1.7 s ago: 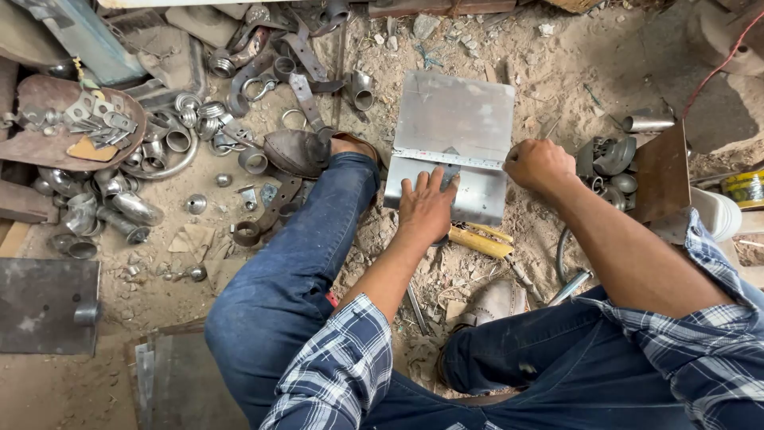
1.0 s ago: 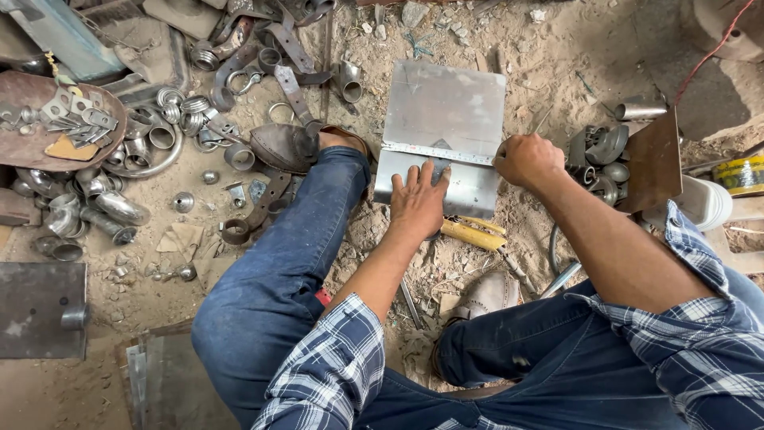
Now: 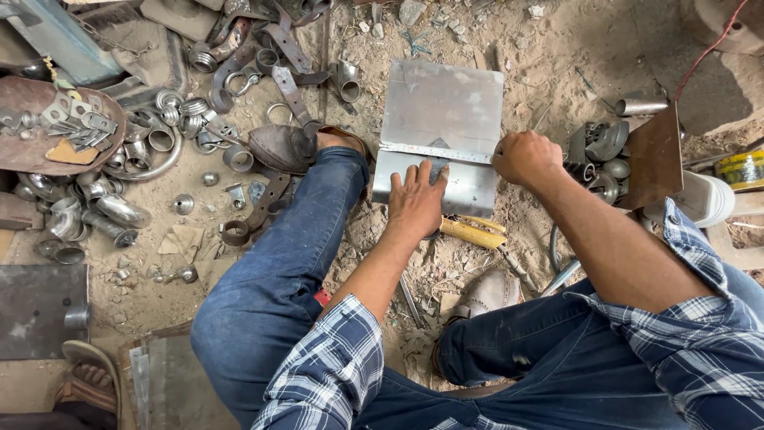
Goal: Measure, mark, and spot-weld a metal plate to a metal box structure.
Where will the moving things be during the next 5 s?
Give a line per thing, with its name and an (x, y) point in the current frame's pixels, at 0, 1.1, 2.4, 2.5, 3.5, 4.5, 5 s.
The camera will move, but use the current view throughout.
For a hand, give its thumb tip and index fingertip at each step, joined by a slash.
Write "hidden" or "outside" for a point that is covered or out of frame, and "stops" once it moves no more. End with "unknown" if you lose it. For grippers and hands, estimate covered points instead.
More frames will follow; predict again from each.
tape measure: (473, 158) (538, 163) (536, 166) (537, 165) (513, 156) (358, 129) (362, 142)
pointed metal hinge strap: (438, 165) (439, 166) (440, 165) (440, 164) (439, 163) (438, 184) (435, 183)
left hand: (418, 207)/(444, 171) (430, 213)/(447, 169) (429, 213)/(447, 170) (441, 214)/(447, 170) (448, 207)/(445, 173) (347, 131)/(343, 134) (351, 141)/(348, 143)
right hand: (495, 161)/(501, 159) (559, 168)/(560, 164) (555, 171)/(561, 167) (557, 168)/(561, 167) (508, 140)/(499, 148) (434, 223)/(443, 161) (435, 217)/(444, 166)

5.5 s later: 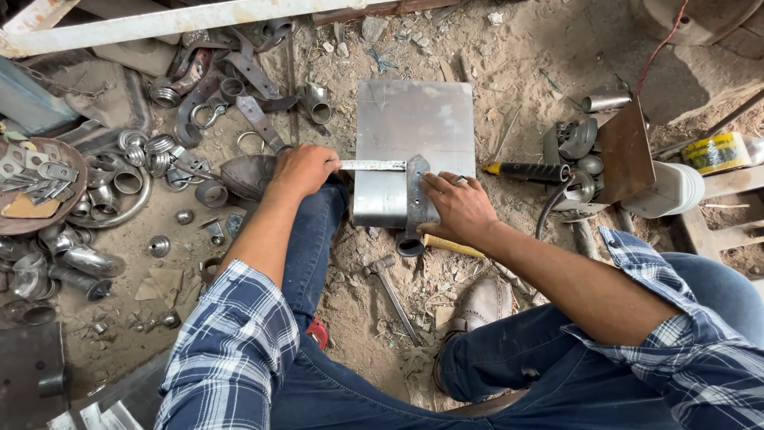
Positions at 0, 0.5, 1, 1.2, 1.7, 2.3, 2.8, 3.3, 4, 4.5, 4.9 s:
tape measure: (351, 165) (352, 163) (353, 165) (352, 165) (352, 164) (352, 165) (352, 164) (352, 164) (353, 163) (342, 135) (411, 204)
left hand: (339, 163)/(335, 166) (341, 164)/(337, 170) (341, 165)/(336, 169) (341, 165)/(338, 168) (340, 163)/(337, 167) (340, 165)/(334, 170) (340, 165)/(336, 170) (340, 165)/(334, 171) (340, 163)/(335, 167) (330, 142)/(328, 146) (410, 176)/(419, 183)

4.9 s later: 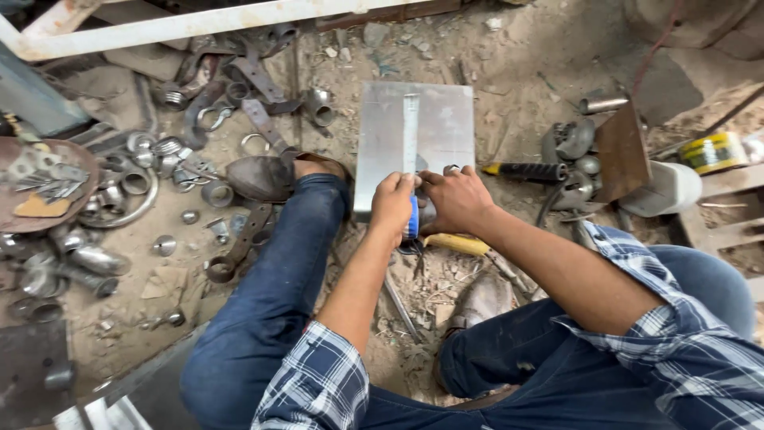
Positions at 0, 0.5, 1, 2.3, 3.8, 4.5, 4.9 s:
tape measure: (411, 203) (413, 206) (412, 196) (529, 168) (510, 172) (508, 159) (502, 157)
left hand: (410, 175)/(419, 182) (405, 174)/(417, 182) (404, 170)/(415, 178) (419, 174)/(423, 178) (426, 178)/(425, 180) (428, 185)/(425, 185) (426, 188)/(425, 186)
right hand: (424, 238)/(425, 188) (431, 236)/(425, 194) (410, 217)/(415, 186) (539, 158)/(539, 165) (517, 164)/(517, 167) (504, 136)/(496, 150) (490, 134)/(487, 146)

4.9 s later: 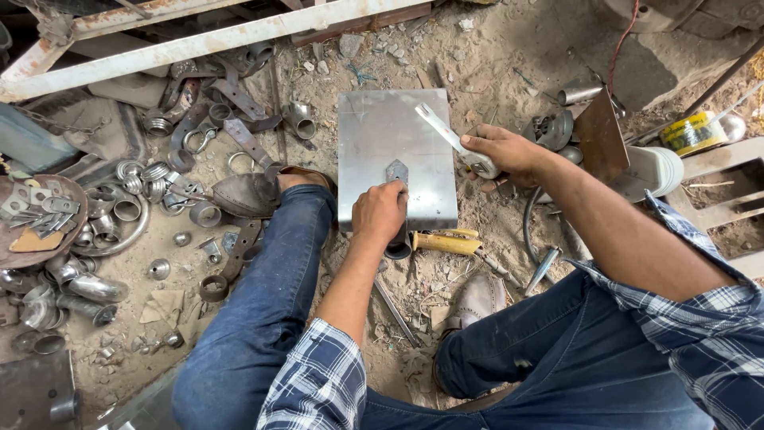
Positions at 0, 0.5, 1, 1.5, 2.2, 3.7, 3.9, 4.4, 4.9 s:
tape measure: (477, 160) (476, 165) (473, 166) (469, 164) (430, 219) (436, 211) stops
left hand: (406, 197)/(405, 195) (411, 216)/(405, 199) (404, 244)/(400, 196) (404, 243)/(401, 196) (395, 248)/(364, 247) (406, 238)/(405, 233) (409, 238)/(407, 232) (409, 233)/(409, 235) (409, 231)/(409, 236)
right hand: (462, 138)/(462, 150) (461, 141)/(460, 154) (460, 146)/(459, 156) (457, 159)/(458, 164) (432, 230)/(429, 219) (440, 222)/(436, 215) stops

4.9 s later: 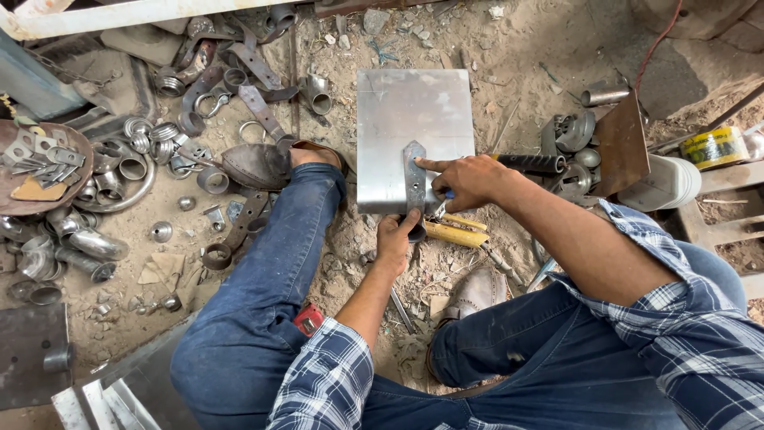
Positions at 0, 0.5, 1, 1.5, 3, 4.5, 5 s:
tape measure: (446, 197) (460, 173) (638, 369) (634, 257) (545, 147) (538, 142) (535, 144)
right hand: (455, 206)/(450, 202) (454, 188)/(443, 176) (677, 388)/(637, 383) (567, 241)/(563, 226) (560, 147)/(561, 141) (544, 143)/(548, 138) (542, 145)/(544, 136)

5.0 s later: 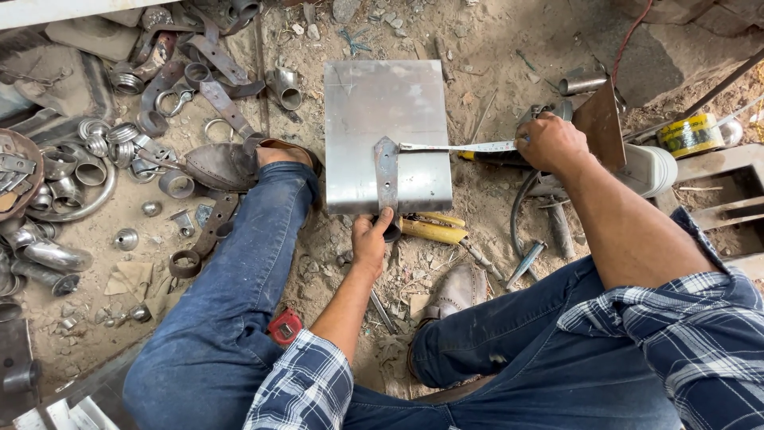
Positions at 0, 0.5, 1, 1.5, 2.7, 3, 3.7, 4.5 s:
tape measure: (510, 145) (510, 147) (510, 148) (507, 150) (496, 152) (509, 156) hidden hidden
right hand: (517, 146)/(519, 136) (517, 148)/(519, 142) (518, 148)/(519, 141) (520, 148)/(521, 147) (510, 147)/(512, 152) (510, 150)/(512, 144) (556, 268)/(543, 253) (511, 177)/(491, 151)

